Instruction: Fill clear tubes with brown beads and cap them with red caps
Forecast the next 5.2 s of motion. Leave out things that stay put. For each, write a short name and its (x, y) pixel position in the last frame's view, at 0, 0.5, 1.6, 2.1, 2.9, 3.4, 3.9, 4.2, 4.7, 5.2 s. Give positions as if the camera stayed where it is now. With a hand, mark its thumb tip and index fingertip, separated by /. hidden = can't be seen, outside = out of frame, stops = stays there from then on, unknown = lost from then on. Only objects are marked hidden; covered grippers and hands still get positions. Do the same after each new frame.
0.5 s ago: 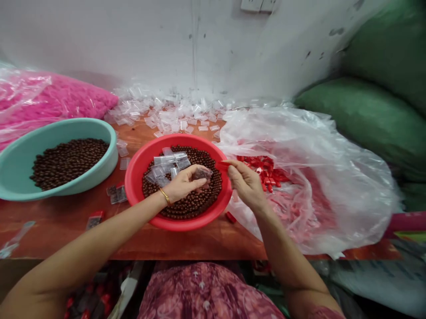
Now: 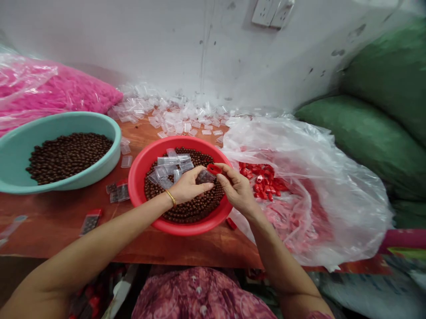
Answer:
clear plastic tube: (206, 177) (203, 178) (201, 195) hidden hidden hidden hidden hidden hidden hidden
red cap: (214, 168) (208, 170) (205, 195) hidden hidden hidden hidden hidden hidden hidden
clear plastic tube: hidden hidden hidden hidden (170, 185) (174, 190) (199, 182) (202, 170) (196, 187) (205, 173)
red cap: hidden hidden hidden hidden (252, 199) (250, 199) (251, 198) (265, 196) (264, 204) (268, 199)
left hand: (216, 187)/(211, 179) (216, 185)/(210, 180) (203, 200)/(203, 195) unknown
right hand: (218, 175)/(210, 165) (220, 182)/(205, 171) (208, 162)/(190, 157) (262, 191)/(266, 196) (256, 208)/(254, 202) (256, 207)/(253, 202) (256, 206)/(253, 201) (268, 204)/(262, 203) (267, 200)/(260, 199) (260, 199)/(258, 198)

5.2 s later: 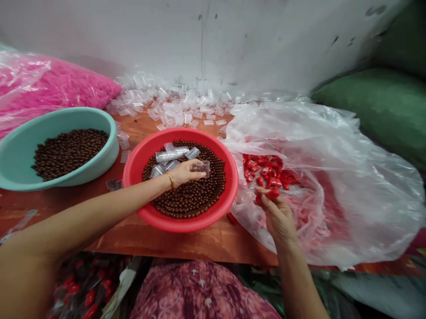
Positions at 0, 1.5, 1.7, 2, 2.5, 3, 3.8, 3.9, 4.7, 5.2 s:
clear plastic tube: (202, 167) (204, 181) (202, 187) (198, 192) hidden hidden hidden hidden hidden hidden
red cap: (272, 194) (210, 177) (210, 186) (203, 192) hidden hidden hidden hidden hidden hidden
clear plastic tube: hidden hidden hidden (188, 175) (188, 175) (188, 175) (199, 173) stops
red cap: hidden hidden hidden hidden hidden hidden (256, 187) (258, 187) (259, 174) (208, 162)
left hand: (209, 175)/(206, 169) (206, 194)/(205, 188) (204, 198)/(201, 194) (202, 195)/(201, 188) unknown
right hand: (262, 195)/(261, 192) (220, 178)/(213, 170) (213, 165)/(196, 161) (199, 173)/(191, 159) (267, 179)/(256, 176) (258, 187)/(254, 185) (255, 193)/(251, 190) (255, 193)/(251, 190) (252, 178)/(247, 176) (214, 172)/(206, 157)

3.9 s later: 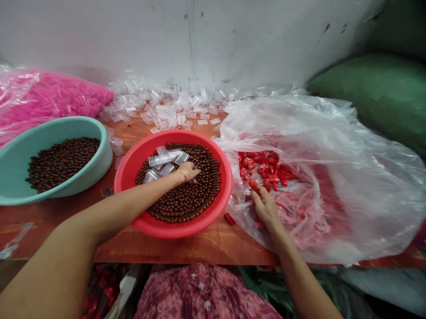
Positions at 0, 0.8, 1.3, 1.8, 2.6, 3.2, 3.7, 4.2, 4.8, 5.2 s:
clear plastic tube: (196, 175) (192, 172) (191, 174) (192, 182) (192, 196) hidden hidden hidden hidden hidden
red cap: (254, 185) (251, 173) (199, 164) (200, 178) (196, 196) hidden hidden hidden hidden hidden
clear plastic tube: (182, 159) (182, 159) (182, 159) (182, 159) (182, 159) (182, 159) (182, 159) (184, 172) (188, 175) (194, 161)
left hand: (199, 172)/(198, 175) (200, 184)/(199, 174) (200, 184)/(197, 177) (196, 191)/(195, 188) (193, 199)/(194, 194) unknown
right hand: (252, 192)/(248, 188) (243, 178)/(240, 176) (205, 174)/(197, 160) (210, 186)/(197, 172) (186, 172)/(183, 155) (269, 183)/(259, 181) (256, 189)/(254, 183) (250, 191)/(248, 191) stops

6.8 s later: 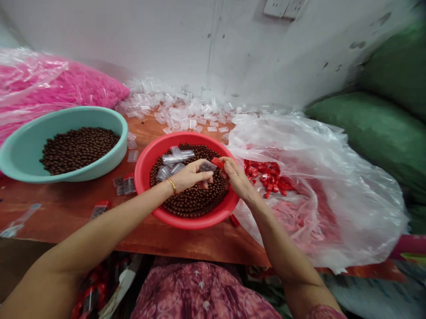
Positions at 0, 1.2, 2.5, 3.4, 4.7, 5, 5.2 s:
clear plastic tube: (207, 167) (208, 187) hidden hidden hidden hidden hidden
red cap: (218, 163) (216, 185) hidden hidden hidden hidden hidden
clear plastic tube: (178, 168) (178, 168) (178, 168) (183, 171) (209, 169) (208, 167) (211, 169)
red cap: hidden hidden hidden (258, 196) (233, 166) (226, 165) (225, 164)
left hand: (218, 174)/(212, 173) (208, 196)/(204, 194) (99, 227)/(106, 217) (183, 175)/(180, 174) (214, 177)/(215, 170) (214, 177)/(214, 172) (219, 178)/(215, 174)
right hand: (222, 163)/(215, 164) (221, 158)/(203, 161) (250, 186)/(251, 187) (255, 195)/(255, 195) (222, 171)/(221, 163) (215, 171)/(212, 166) (225, 160)/(213, 160)

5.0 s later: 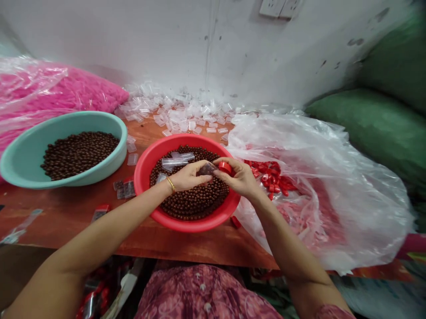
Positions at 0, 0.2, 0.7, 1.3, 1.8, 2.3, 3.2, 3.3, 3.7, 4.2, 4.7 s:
clear plastic tube: (207, 169) (210, 172) (205, 174) (208, 184) hidden hidden hidden hidden hidden hidden hidden
red cap: (225, 167) (224, 166) (212, 168) (215, 182) hidden hidden hidden hidden hidden hidden hidden
clear plastic tube: hidden hidden hidden hidden hidden (173, 182) (194, 173) (196, 172) (205, 168) (206, 171) (208, 177)
red cap: hidden hidden hidden hidden hidden hidden (258, 195) (258, 195) (258, 196) (261, 180) (215, 170)
left hand: (214, 179)/(213, 174) (218, 180)/(214, 176) (210, 181)/(206, 179) (208, 192)/(206, 190) unknown
right hand: (214, 174)/(212, 168) (224, 162)/(212, 162) (212, 178)/(205, 161) (215, 147)/(198, 148) (246, 161)/(240, 158) (260, 189)/(264, 190) (261, 194)/(256, 194) (261, 194)/(256, 193) (262, 191)/(256, 191) (260, 176)/(251, 172) (218, 175)/(208, 162)

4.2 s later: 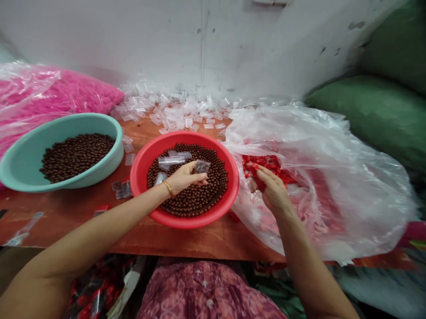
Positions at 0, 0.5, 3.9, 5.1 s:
red cap: (257, 175) (210, 166) hidden hidden
right hand: (256, 170)/(247, 167) (213, 171)/(204, 159) (270, 182)/(267, 181) (258, 193)/(257, 197)

